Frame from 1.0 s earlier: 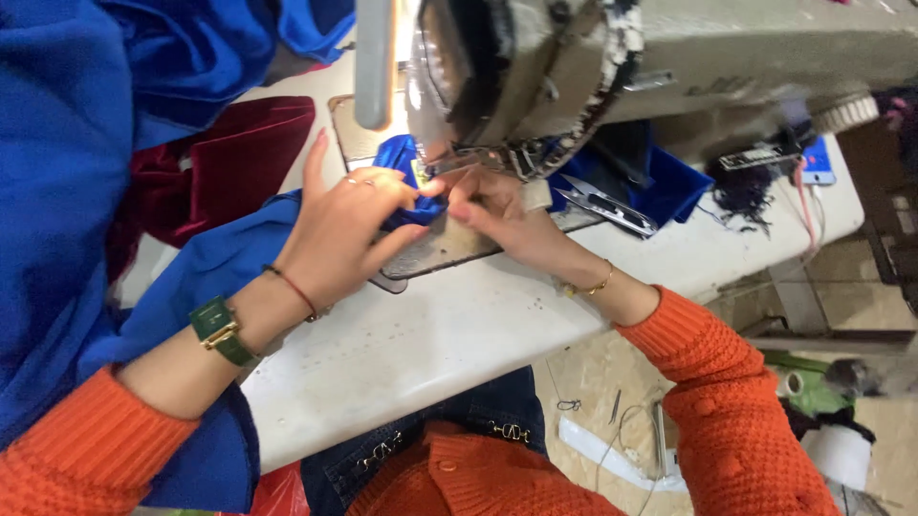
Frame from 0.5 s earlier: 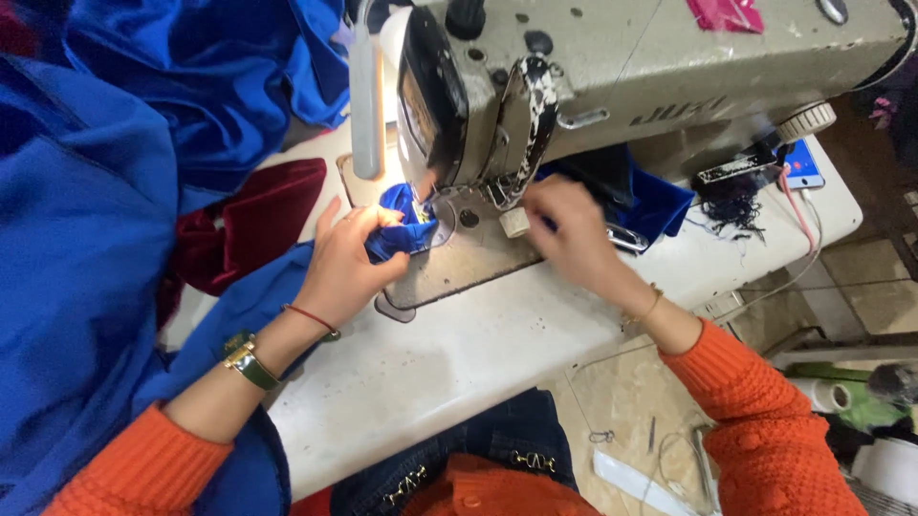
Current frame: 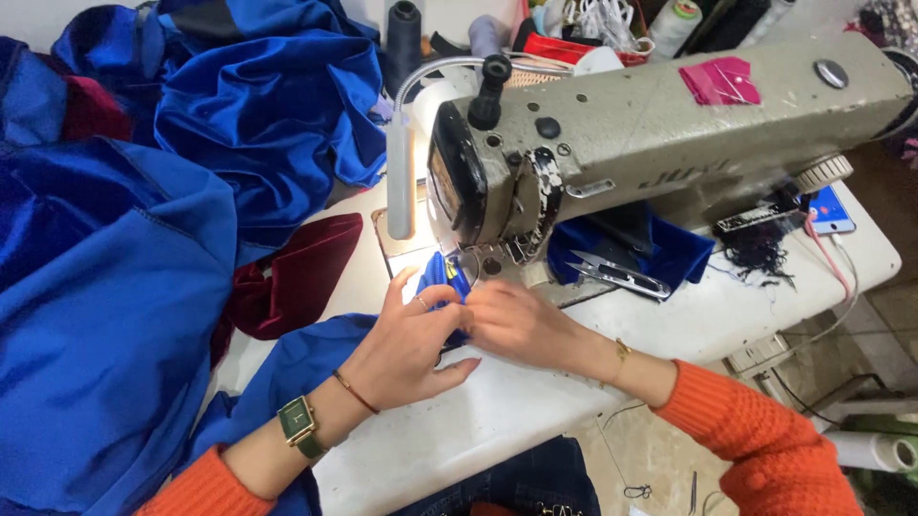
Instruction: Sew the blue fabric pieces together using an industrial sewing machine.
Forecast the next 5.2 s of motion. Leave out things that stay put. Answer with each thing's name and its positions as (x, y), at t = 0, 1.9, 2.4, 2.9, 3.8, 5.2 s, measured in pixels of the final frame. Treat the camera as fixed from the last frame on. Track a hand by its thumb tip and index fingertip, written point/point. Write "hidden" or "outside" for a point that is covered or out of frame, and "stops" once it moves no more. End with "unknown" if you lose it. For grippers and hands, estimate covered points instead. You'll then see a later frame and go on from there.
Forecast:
blue velvet fabric piece: (443, 294) (441, 305) (437, 305) (438, 306) (427, 298) (421, 295)
left hand: (474, 359)/(470, 327) (458, 391)/(460, 334) (456, 387)/(462, 333) (454, 385)/(459, 334) (451, 381)/(451, 324) (421, 355)/(452, 320)
right hand: (461, 334)/(469, 331) (472, 327)/(448, 282) (515, 250)/(455, 270) (473, 327)/(446, 278) (496, 291)/(462, 285) (482, 329)/(456, 303)

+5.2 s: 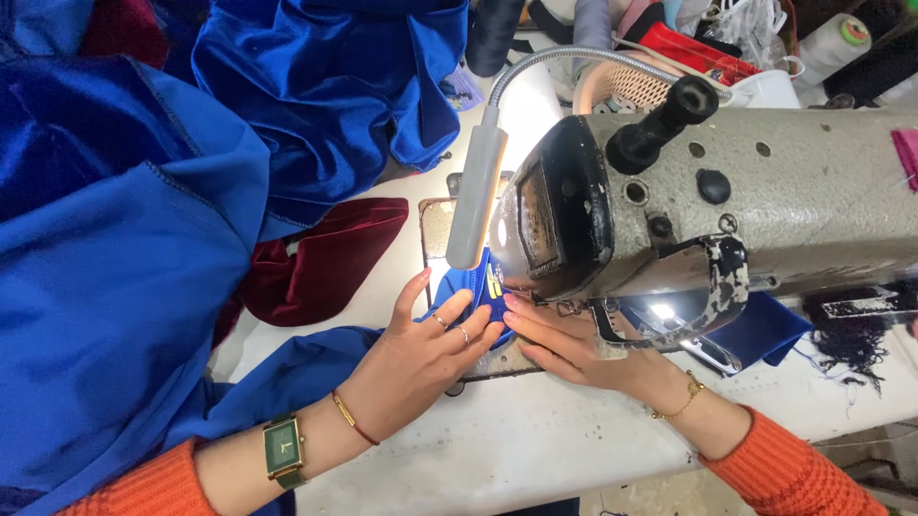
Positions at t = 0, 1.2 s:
left hand: (456, 354)/(498, 326) (467, 331)/(499, 316)

